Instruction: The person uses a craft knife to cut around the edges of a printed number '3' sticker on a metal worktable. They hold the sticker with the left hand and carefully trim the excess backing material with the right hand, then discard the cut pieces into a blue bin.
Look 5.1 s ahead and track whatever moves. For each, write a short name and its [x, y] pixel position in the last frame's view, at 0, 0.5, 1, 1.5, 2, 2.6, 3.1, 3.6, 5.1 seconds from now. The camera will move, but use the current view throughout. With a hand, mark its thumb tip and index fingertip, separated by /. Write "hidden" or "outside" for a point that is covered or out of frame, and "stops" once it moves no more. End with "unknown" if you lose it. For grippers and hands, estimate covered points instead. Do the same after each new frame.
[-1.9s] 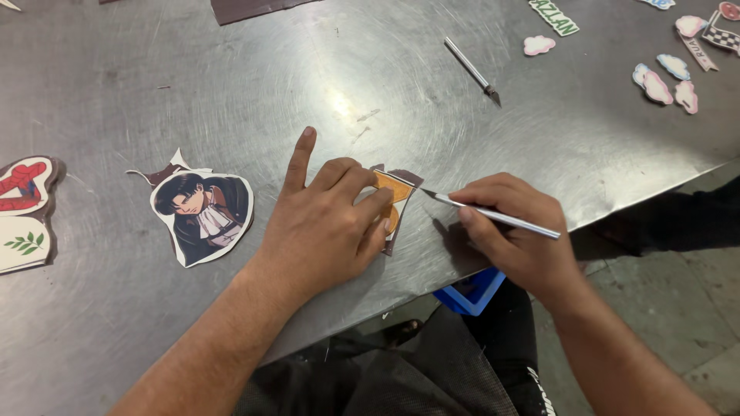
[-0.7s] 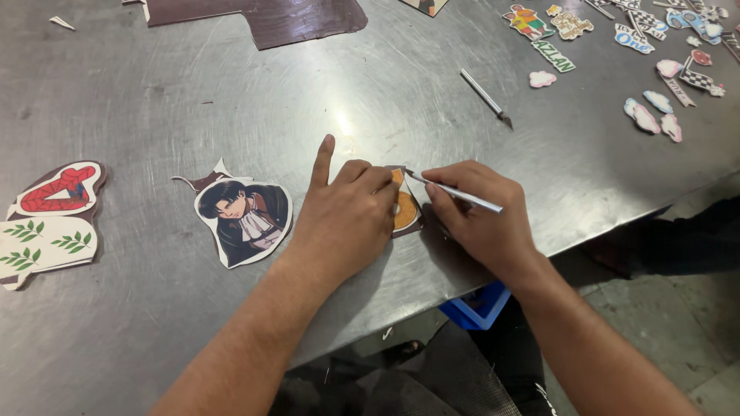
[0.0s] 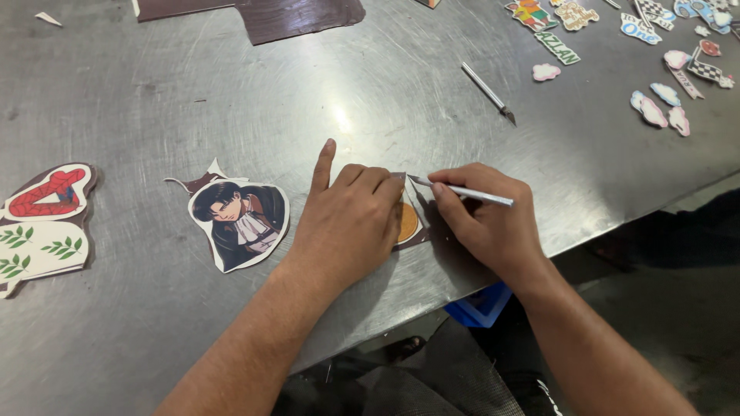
silver craft knife: [462, 191] [472, 180] [477, 204] [464, 186] [454, 185] [449, 190] [442, 195] [439, 202] [414, 201]
orange number 3 sticker: [405, 214] [398, 208] [401, 207] [400, 200] [401, 203] [401, 203] [399, 206] [394, 208] [383, 217]
left hand: [391, 207]/[396, 188] [371, 186]/[380, 160] [405, 224]/[398, 197] [395, 202]/[388, 183] [397, 210]/[395, 180] [397, 208]/[394, 181] [394, 206]/[393, 186] [393, 207]/[390, 184] [360, 221]/[368, 216]
right hand: [439, 187]/[434, 178] [447, 177]/[438, 170] [452, 195]/[449, 187] [440, 182]/[435, 171] [428, 181]/[427, 170] [426, 183]/[421, 173] [417, 189]/[413, 179] [414, 194]/[409, 185] [387, 205]/[388, 198]

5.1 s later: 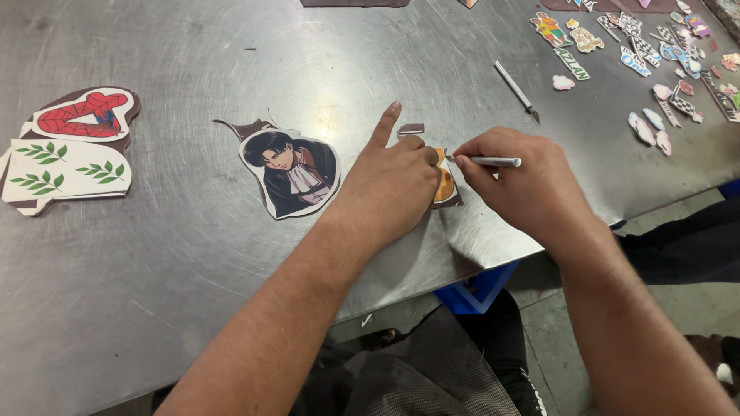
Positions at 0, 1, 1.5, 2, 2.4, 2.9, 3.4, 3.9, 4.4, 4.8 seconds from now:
silver craft knife: [486, 161] [481, 153] [479, 154] [481, 149] [483, 149] [492, 155] [503, 153] [513, 155] [515, 161] [517, 167]
left hand: [420, 179]/[422, 177] [426, 190]/[418, 190] [424, 188]/[419, 185] [424, 190]/[419, 184] [428, 190]/[423, 182] [430, 189]/[426, 188] [433, 189]/[429, 182] [435, 186]/[430, 175] [443, 190]/[442, 181] [449, 195]/[444, 182]
right hand: [458, 162]/[458, 156] [455, 161]/[458, 155] [454, 160]/[458, 160] [456, 157]/[460, 157] [457, 159]/[463, 159] [467, 166]/[462, 158] [480, 167]/[470, 161] [486, 165]/[477, 162] [489, 170]/[483, 164] [490, 172]/[483, 166]

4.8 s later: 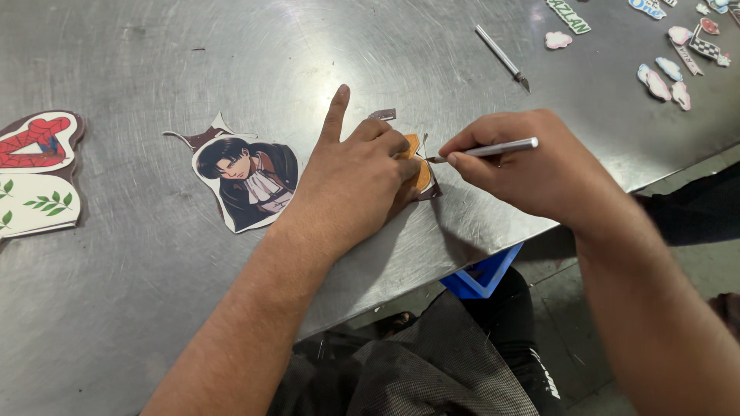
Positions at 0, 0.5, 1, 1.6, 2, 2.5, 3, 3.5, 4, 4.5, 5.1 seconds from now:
silver craft knife: [483, 150] [485, 158] [486, 159] [480, 166] [480, 171] [474, 173] [477, 169] [494, 147] [492, 128] [479, 111] [486, 140]
left hand: [413, 188]/[409, 173] [412, 184]/[408, 173] [409, 180]/[406, 171] [410, 186]/[405, 176] [407, 183]/[403, 175] [404, 185]/[402, 176] [403, 178]/[397, 174] [409, 189]/[418, 179] [415, 193]/[424, 176] [420, 184]/[424, 165] [423, 183]/[419, 167]
right hand: [453, 159]/[447, 153] [455, 163]/[449, 156] [457, 165]/[450, 157] [451, 170]/[450, 162] [451, 173]/[450, 165] [443, 178]/[444, 169] [447, 176]/[446, 166] [463, 163]/[458, 152] [468, 156]/[460, 145] [463, 138]/[456, 127] [462, 155]/[457, 142]

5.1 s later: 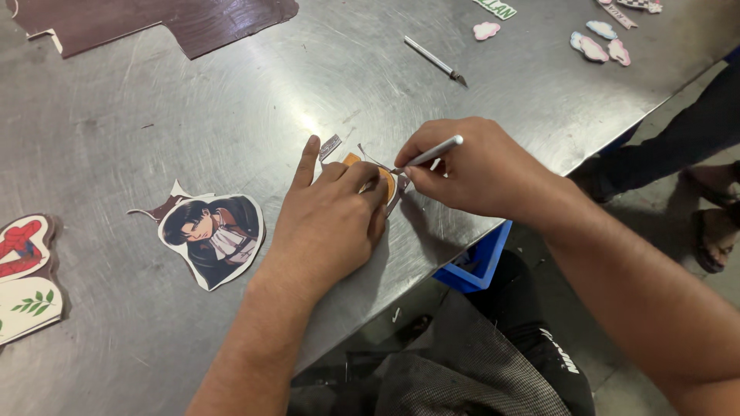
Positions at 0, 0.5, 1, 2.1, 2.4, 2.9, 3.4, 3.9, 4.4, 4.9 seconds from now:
silver craft knife: [428, 155] [430, 161] [430, 164] [431, 175] [430, 175] [429, 177] [426, 174] [435, 141] [432, 150] [431, 152]
right hand: [409, 174]/[403, 163] [414, 180]/[404, 168] [411, 181]/[404, 169] [415, 187]/[406, 178] [414, 187]/[403, 179] [409, 192]/[401, 182] [405, 194]/[402, 183] [417, 161]/[407, 154] [414, 164]/[406, 155] [412, 166]/[403, 156]

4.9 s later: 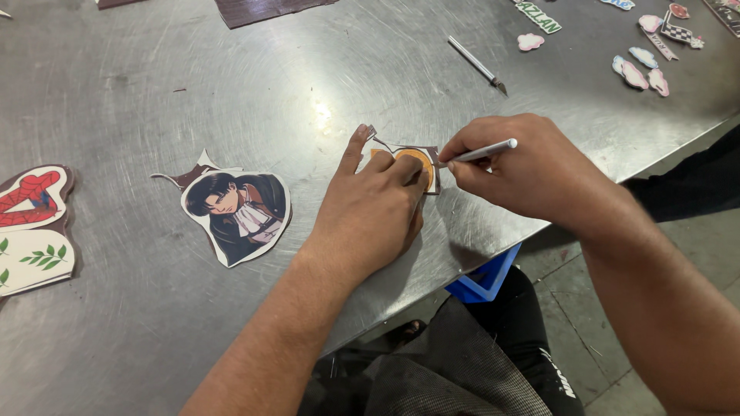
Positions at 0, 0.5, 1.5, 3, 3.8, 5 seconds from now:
silver craft knife: [476, 154] [477, 160] [478, 167] [474, 174] [469, 169] [510, 184]
curved brown backing scrap: [431, 151] [434, 150] [434, 152] [433, 153] [437, 153] [449, 145]
left hand: [414, 207]/[418, 180] [413, 206]/[417, 179] [414, 206]/[417, 183] [418, 213]/[420, 176] [421, 206]/[426, 166] [410, 184]/[413, 161]
right hand: [455, 166]/[445, 155] [455, 171]/[447, 157] [455, 181]/[447, 168] [447, 191]/[448, 180] [439, 190]/[445, 175] [482, 191]/[475, 179]

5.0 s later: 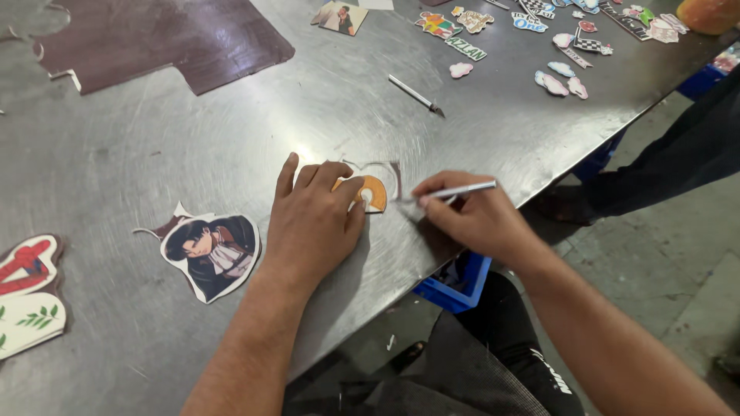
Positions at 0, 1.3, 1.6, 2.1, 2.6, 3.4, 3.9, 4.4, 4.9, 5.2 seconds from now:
silver craft knife: [451, 192] [425, 159] [423, 157] [428, 162] [439, 140] [439, 139] [476, 192] [459, 264] [449, 262] [439, 261]
orange number 3 sticker: [360, 193] [361, 195] [358, 202] [361, 215] [387, 224] [393, 234] [384, 217] [381, 220] [374, 222] [370, 223]
curved brown backing scrap: [394, 166] [381, 116] stops
left hand: [360, 204]/[361, 184] [323, 194]/[315, 194] [318, 195]/[316, 197] [329, 205]/[328, 204] [392, 234]/[372, 182] [408, 261]/[396, 210] [377, 255]/[385, 210] [375, 246]/[395, 194] [397, 247]/[377, 189] [381, 248]/[370, 200]
right hand: [427, 201]/[421, 192] [402, 166]/[395, 163] [405, 174]/[393, 168] [413, 177]/[409, 177] [421, 143]/[416, 145] [422, 142]/[416, 142] [446, 188]/[441, 187] [426, 261]/[427, 243] [428, 257]/[420, 240] [423, 253]/[411, 233]

